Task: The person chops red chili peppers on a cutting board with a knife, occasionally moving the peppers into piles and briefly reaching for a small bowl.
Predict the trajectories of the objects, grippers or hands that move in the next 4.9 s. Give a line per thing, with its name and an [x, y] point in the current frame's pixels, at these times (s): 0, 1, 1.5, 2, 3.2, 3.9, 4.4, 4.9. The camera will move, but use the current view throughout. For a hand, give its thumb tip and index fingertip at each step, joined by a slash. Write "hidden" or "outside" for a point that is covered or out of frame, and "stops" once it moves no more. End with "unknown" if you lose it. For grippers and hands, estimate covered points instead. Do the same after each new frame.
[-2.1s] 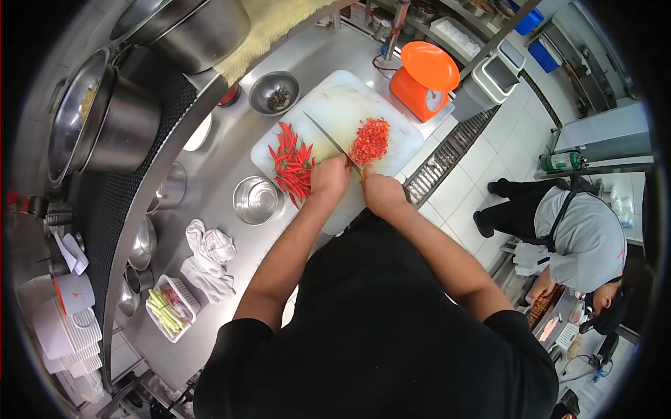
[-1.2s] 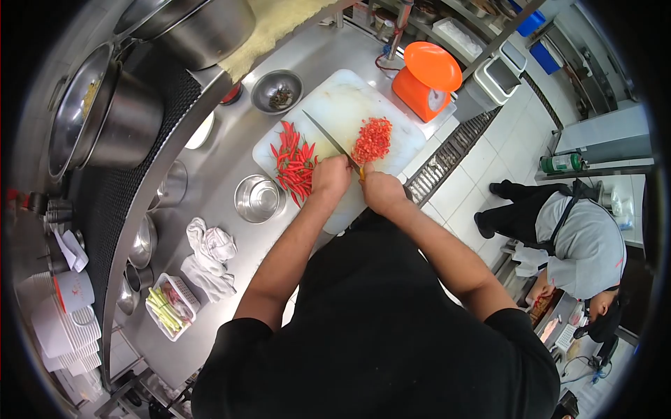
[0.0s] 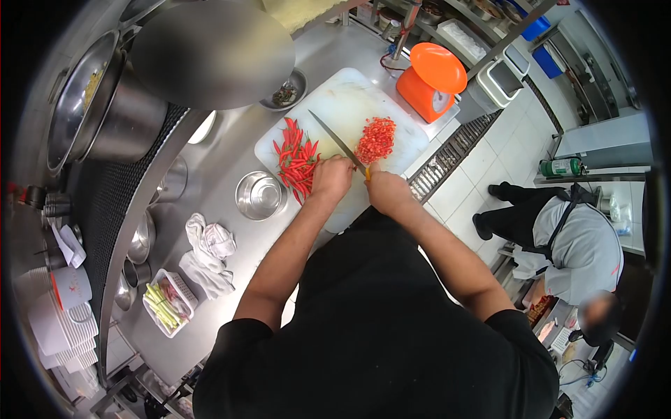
knife with yellow handle: [342, 145] [358, 139] [360, 137] [359, 137] [361, 136] [356, 136] [351, 135] [349, 135]
small bunch of red chilies: [352, 166] [351, 165] [286, 90] hidden hidden hidden hidden hidden
small bunch of red chilies: hidden hidden hidden hidden [340, 186] [361, 162] stops
left hand: [347, 168]/[348, 167] [350, 168]/[347, 166] [284, 93]/[281, 90] [318, 160]/[323, 158] [342, 189]/[331, 192] [361, 167]/[354, 163] stops
right hand: [367, 184]/[377, 177] [380, 178]/[390, 168] [384, 177]/[395, 169] [384, 177]/[394, 169] [384, 177]/[394, 170] [381, 177]/[391, 169] [377, 178]/[384, 172] [374, 177]/[383, 170]

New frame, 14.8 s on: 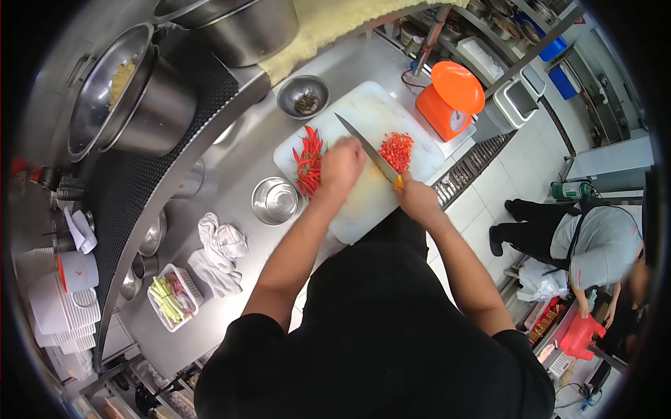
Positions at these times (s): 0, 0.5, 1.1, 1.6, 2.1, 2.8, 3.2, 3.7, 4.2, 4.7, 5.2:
small bunch of red chilies: [356, 148] [314, 111] hidden hidden hidden hidden hidden hidden hidden hidden hidden
left hand: [358, 151]/[356, 149] [317, 121]/[317, 113] [339, 172]/[333, 172] [370, 179]/[365, 178] stops
right hand: [396, 190]/[407, 182] [396, 190]/[407, 182] [395, 190]/[406, 180] [394, 191]/[402, 185] [392, 192]/[396, 186] [389, 193]/[395, 187] [391, 198]/[394, 190] [386, 197]/[389, 189] [382, 198]/[389, 191] stops

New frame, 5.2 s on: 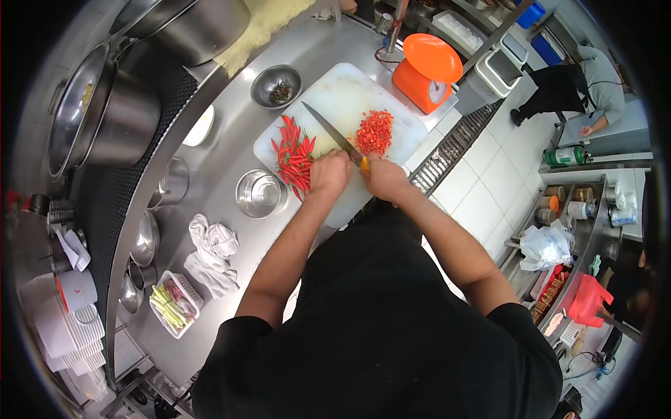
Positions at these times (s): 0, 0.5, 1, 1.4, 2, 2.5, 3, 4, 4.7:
knife with yellow handle: [337, 136] [352, 126] [350, 124] [351, 124] [344, 128] [342, 127] [342, 131] [339, 131] [335, 131]
small bunch of red chilies: [348, 157] [280, 97] hidden hidden hidden hidden hidden hidden hidden
left hand: [347, 161]/[344, 162] [277, 98]/[277, 96] [311, 143]/[306, 141] [345, 150]/[338, 148] [345, 162]/[341, 159] [345, 161]/[343, 160] stops
right hand: [365, 173]/[374, 166] [380, 166]/[389, 157] [379, 166]/[387, 160] [378, 166]/[387, 160] [372, 165]/[381, 157] [368, 163]/[379, 156] [368, 170]/[378, 162] stops

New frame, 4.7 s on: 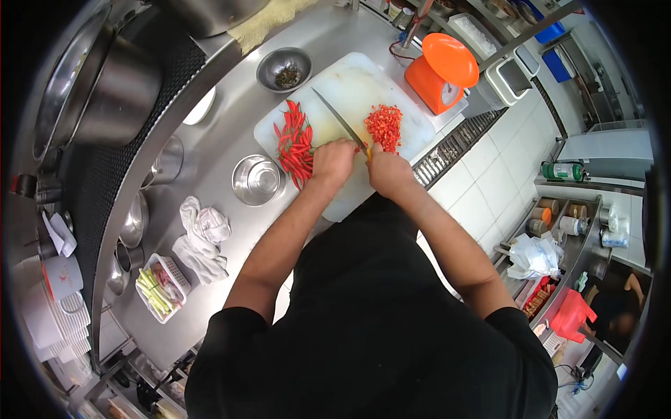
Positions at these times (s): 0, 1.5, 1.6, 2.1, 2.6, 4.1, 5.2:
knife with yellow handle: [343, 123] [338, 125] [339, 125] [342, 128] [348, 129] [362, 123] [359, 124]
small bunch of red chilies: hidden hidden hidden hidden hidden [344, 165] [354, 156]
left hand: [352, 151]/[352, 152] [349, 155]/[346, 155] [350, 155]/[347, 155] [349, 154]/[347, 154] [351, 152]/[349, 151] [337, 164]/[337, 163] [350, 162]/[350, 154]

